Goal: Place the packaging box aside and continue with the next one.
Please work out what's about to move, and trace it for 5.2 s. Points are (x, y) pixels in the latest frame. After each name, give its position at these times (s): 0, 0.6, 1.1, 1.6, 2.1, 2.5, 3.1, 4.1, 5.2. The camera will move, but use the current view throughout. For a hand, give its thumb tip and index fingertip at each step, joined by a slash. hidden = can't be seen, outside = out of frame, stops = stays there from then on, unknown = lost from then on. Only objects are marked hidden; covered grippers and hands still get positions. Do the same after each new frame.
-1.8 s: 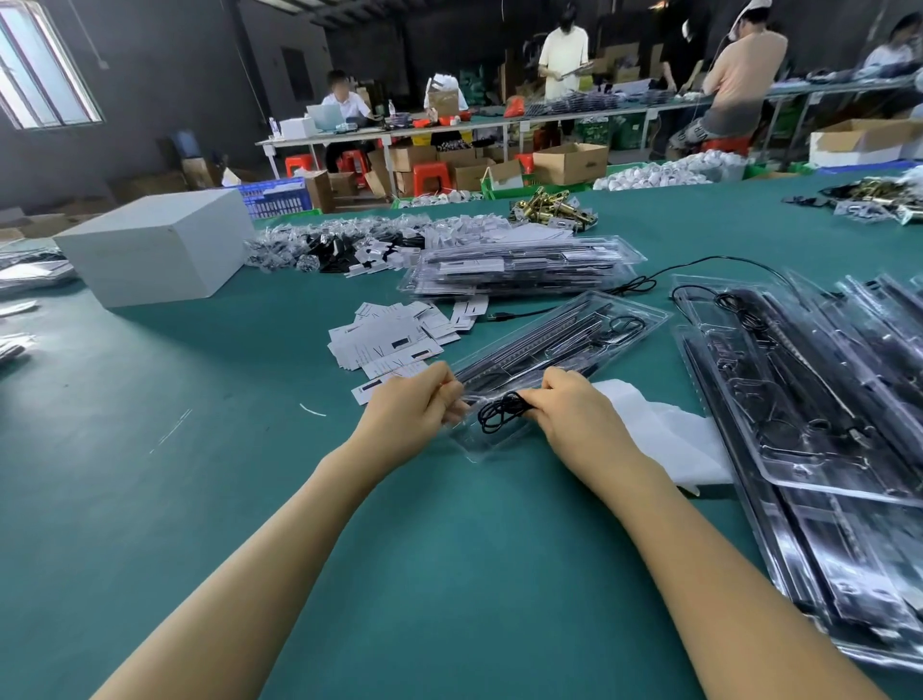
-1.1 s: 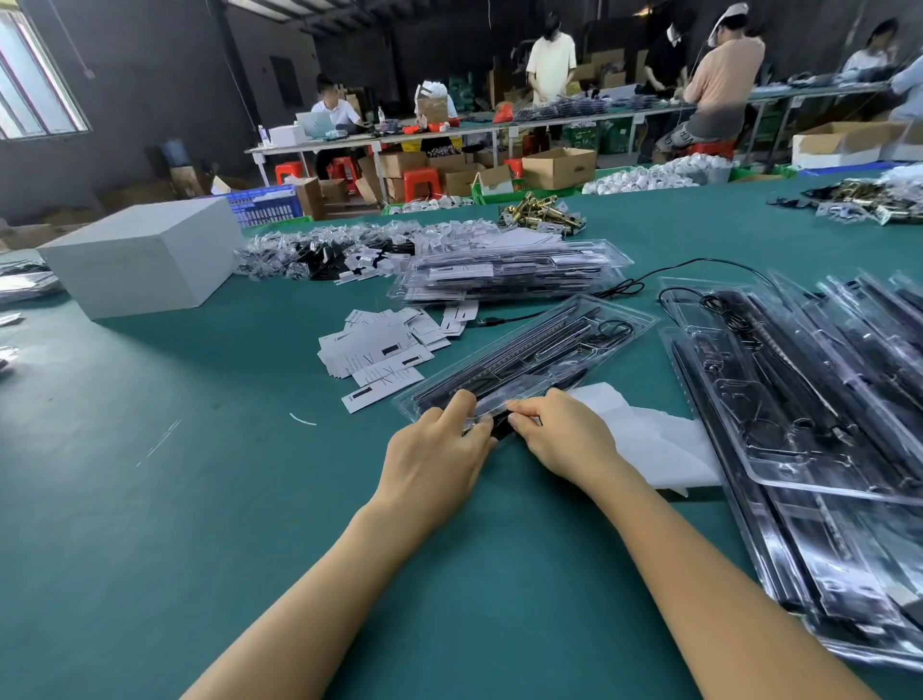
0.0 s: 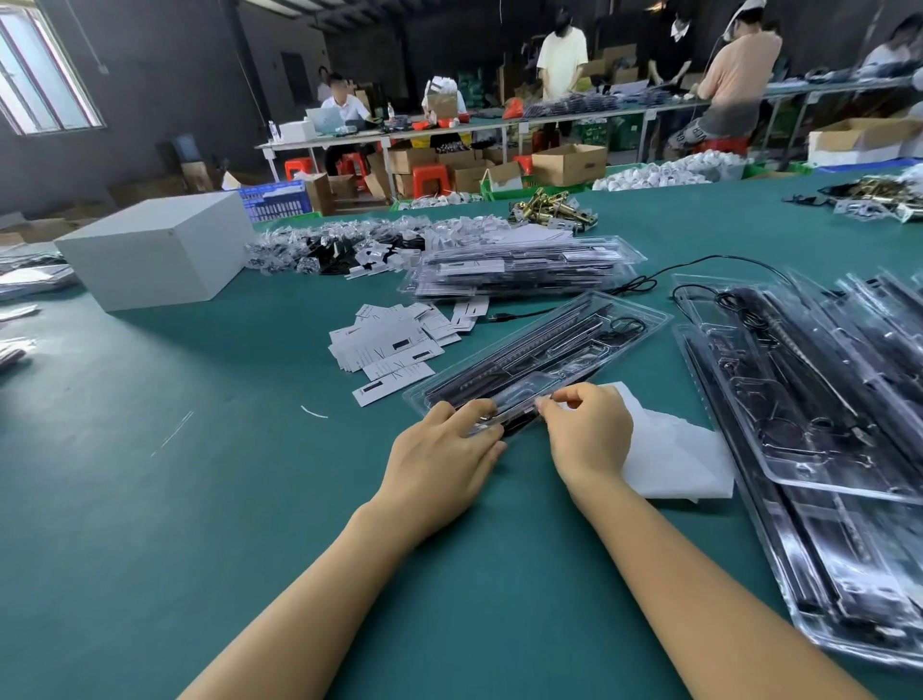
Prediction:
small white printed card: (404, 358) (404, 358) (404, 358) (380, 369) (383, 378) (469, 301) (570, 391) (531, 406) (516, 411)
left hand: (497, 439)/(494, 437) (502, 440)/(502, 439) (480, 438)/(475, 461) (479, 439)/(467, 469) (471, 437)/(458, 471) (498, 445)/(502, 454) (498, 431)/(504, 424) (495, 429)/(502, 437) (500, 440)/(503, 448)
right hand: (545, 393)/(553, 401) (572, 342)/(573, 350) (399, 375)/(404, 357) (370, 391)/(383, 374) (391, 375)/(386, 370) (472, 292)/(470, 294) (581, 400)/(582, 400) (546, 398)/(549, 410) (520, 403)/(542, 421)

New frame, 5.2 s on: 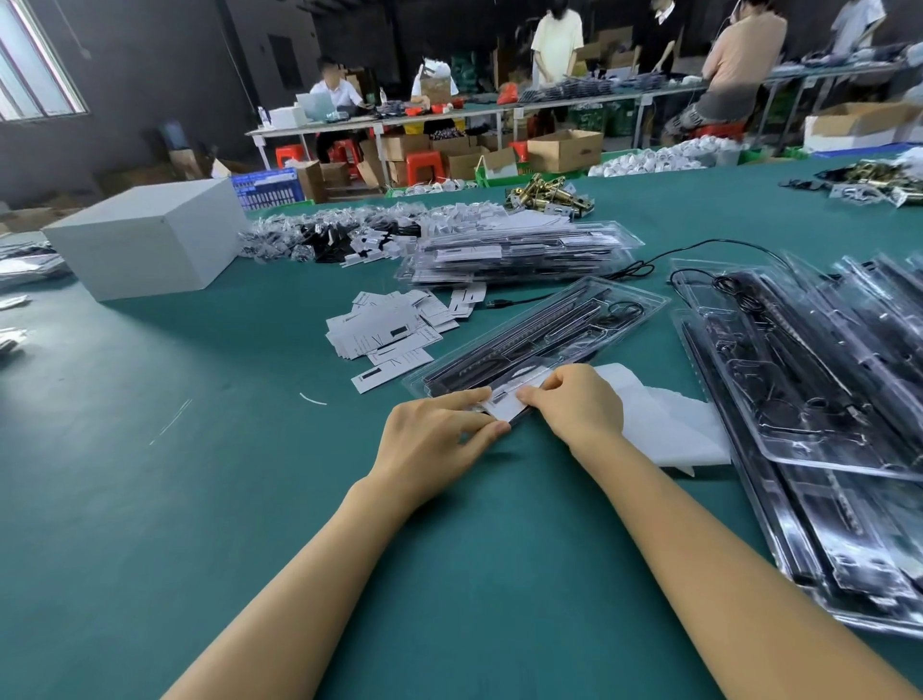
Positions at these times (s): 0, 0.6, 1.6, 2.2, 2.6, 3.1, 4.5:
clear plastic blister package: (539, 343) (540, 343) (540, 344) (536, 343) (537, 343) (536, 343) (480, 271)
small white printed card: (515, 395) (518, 391) (520, 391) (518, 388) (515, 391) (514, 393) (523, 339)
left hand: (500, 424)/(503, 432) (499, 425)/(503, 430) (490, 433)/(480, 417) (464, 406)/(467, 411) (471, 415)/(470, 424) (494, 452)/(470, 418) (453, 393)/(459, 382)
right hand: (519, 388)/(542, 405) (500, 397)/(510, 412) (489, 442)/(487, 386) (473, 448)/(483, 389) (471, 455)/(493, 385) (493, 435)/(496, 393) (504, 392)/(504, 362)

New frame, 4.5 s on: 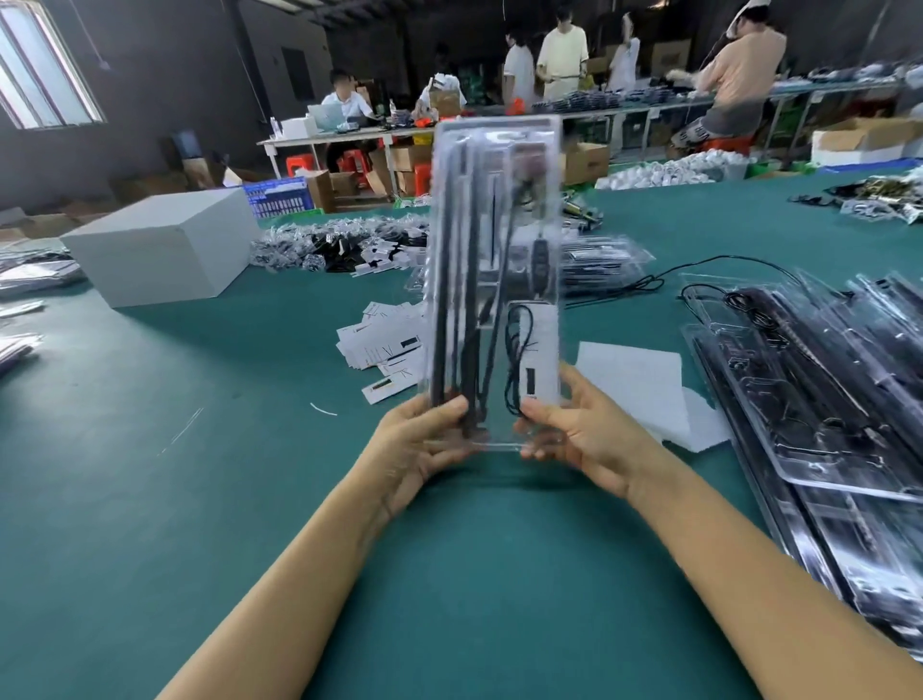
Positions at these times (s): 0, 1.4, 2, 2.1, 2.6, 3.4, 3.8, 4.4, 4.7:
clear plastic blister package: (493, 286) (460, 293) (456, 338) (468, 338) (534, 266) (487, 366) (482, 388) (474, 394) (473, 390)
coiled black cable: (516, 358) (500, 355) (490, 373) (503, 377) (555, 303) (578, 372) (568, 396) (566, 393) (554, 391)
small white printed card: (535, 354) (514, 348) (502, 365) (513, 361) (538, 323) (566, 385) (556, 408) (553, 406) (545, 407)
white barcode sticker sheet: (645, 393) (645, 393) (645, 393) (645, 393) (645, 393) (645, 393) (645, 393) (645, 393) (580, 424)
left hand: (465, 407)/(471, 395) (468, 409)/(464, 387) (442, 402)/(452, 380) (448, 404)/(462, 383) (405, 363)/(432, 373) (356, 395)/(355, 385) (354, 412)/(343, 413) (440, 419)/(430, 383) (437, 417)/(427, 384)
right hand: (515, 407)/(516, 376) (522, 410)/(519, 416) (485, 443)/(502, 349) (507, 423)/(505, 357) (578, 321)/(569, 327) (606, 362)/(619, 376) (615, 384)/(644, 400) (605, 444)/(608, 361) (613, 415)/(597, 418)

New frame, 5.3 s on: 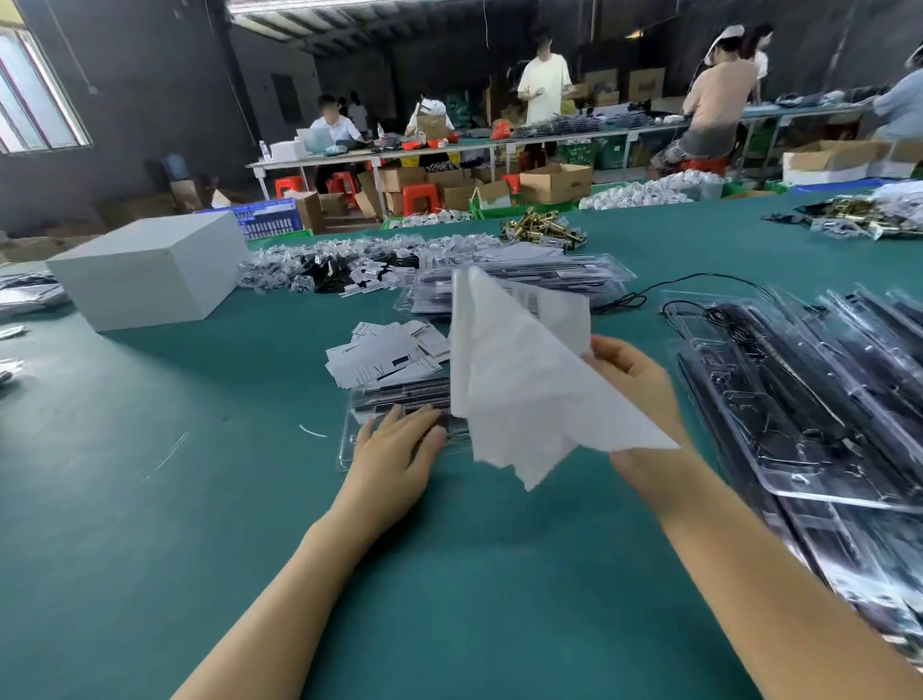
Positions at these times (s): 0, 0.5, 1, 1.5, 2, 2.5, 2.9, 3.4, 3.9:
white barcode sticker sheet: (534, 375) (494, 423) (463, 390) (456, 390) (481, 405) (475, 413) (463, 401) (455, 408) (461, 416)
small barcode sticker: hidden hidden (504, 359) (511, 362) (524, 373) (484, 374) (493, 375) (493, 391) (493, 400)
left hand: (429, 430)/(441, 429) (440, 419)/(423, 392) (406, 414)/(403, 391) (412, 418)/(413, 409) (423, 412)/(431, 414) (446, 415)/(446, 404) (457, 424)/(451, 406) (473, 422)/(476, 394) (476, 428)/(473, 400)
right hand: (573, 360)/(572, 340) (571, 400)/(556, 395) (589, 353)/(592, 379) (503, 435)/(531, 339) (516, 405)/(541, 399) (516, 410)/(527, 401) (516, 409)/(524, 373) (479, 419)/(491, 389) (486, 404)/(492, 400)

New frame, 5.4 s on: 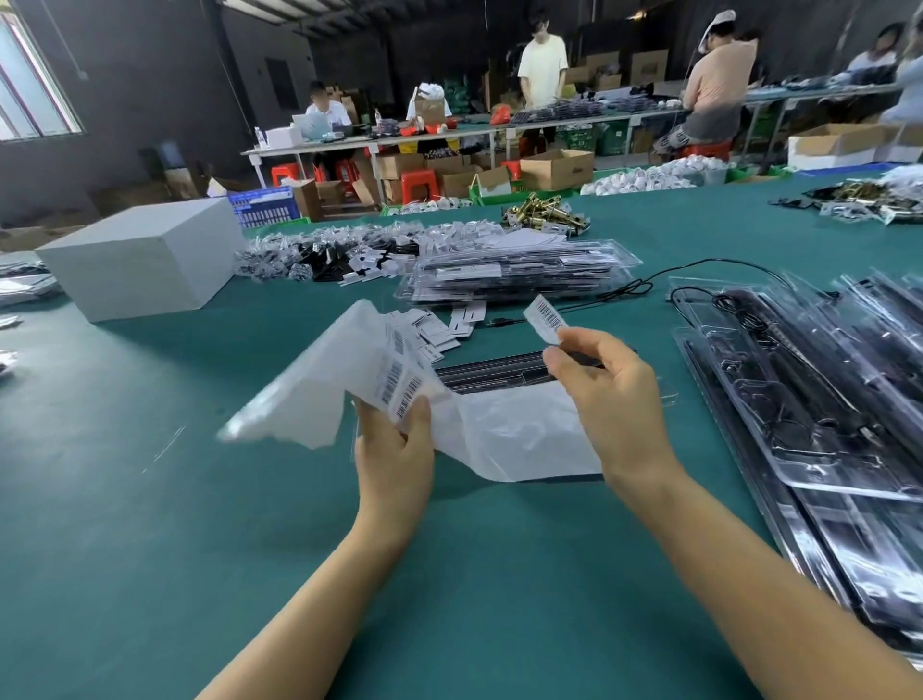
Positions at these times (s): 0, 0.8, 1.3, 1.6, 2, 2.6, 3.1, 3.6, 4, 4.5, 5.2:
white barcode sticker sheet: (433, 404) (537, 451) (599, 475) (609, 445) (620, 462) (639, 489) (657, 515) (658, 498) stops
small barcode sticker: (545, 320) (579, 289) (607, 314) (674, 283) (605, 282) (578, 292) (596, 311) (530, 385) (491, 412) (400, 395) (436, 411)
left hand: (419, 399)/(384, 367) (548, 468)/(562, 432) (604, 500)/(596, 395) (576, 458)/(628, 399) unknown
right hand: (550, 345)/(555, 328) (537, 386)/(557, 314) (600, 364)/(599, 334) (681, 322)/(671, 304) (605, 330)/(602, 308) (596, 319)/(585, 312) (593, 340)/(599, 339) (550, 383)/(553, 370) (507, 409)/(509, 393) (517, 401)/(515, 392) (518, 406)/(514, 398)

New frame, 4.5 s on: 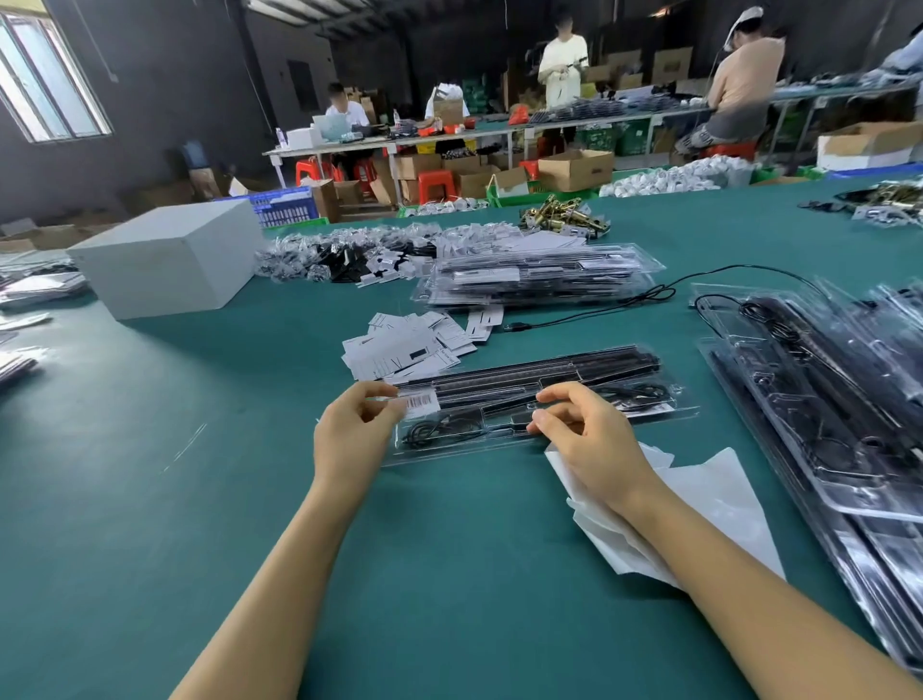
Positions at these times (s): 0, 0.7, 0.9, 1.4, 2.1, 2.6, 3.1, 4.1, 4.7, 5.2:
clear plastic blister package: (516, 401) (516, 401) (516, 401) (516, 401) (516, 401) (516, 401) (516, 401) (556, 390) (554, 331) (813, 131)
coiled black cable: (635, 395) (635, 395) (635, 395) (635, 395) (635, 395) (635, 395) (635, 395) (665, 382) (640, 335) (621, 298)
small white printed card: (645, 410) (645, 410) (645, 410) (645, 410) (645, 410) (645, 410) (645, 410) (720, 384) (668, 340) (639, 315)
white barcode sticker sheet: (681, 512) (681, 512) (681, 512) (681, 512) (681, 512) (681, 512) (681, 512) (681, 512) (681, 512) (650, 461)
small barcode sticker: (418, 403) (454, 419) (456, 420) (458, 424) (457, 424) (457, 424) (457, 424) (487, 408) (535, 332) hidden
left hand: (400, 401)/(399, 393) (444, 410)/(431, 420) (445, 413)/(431, 420) (438, 410)/(421, 410) (409, 405)/(395, 413) (515, 452)/(498, 400) (486, 432)/(416, 394) (385, 392)/(393, 398) (540, 429)/(565, 415) (610, 491)/(610, 457)
right hand: (535, 409)/(534, 401) (536, 414)/(532, 406) (537, 415)/(533, 407) (539, 414)/(533, 407) (542, 415)/(534, 407) (544, 411)/(538, 407) (587, 398)/(574, 410) (514, 439)/(555, 379) (601, 367)/(613, 350) (712, 242)/(696, 268)

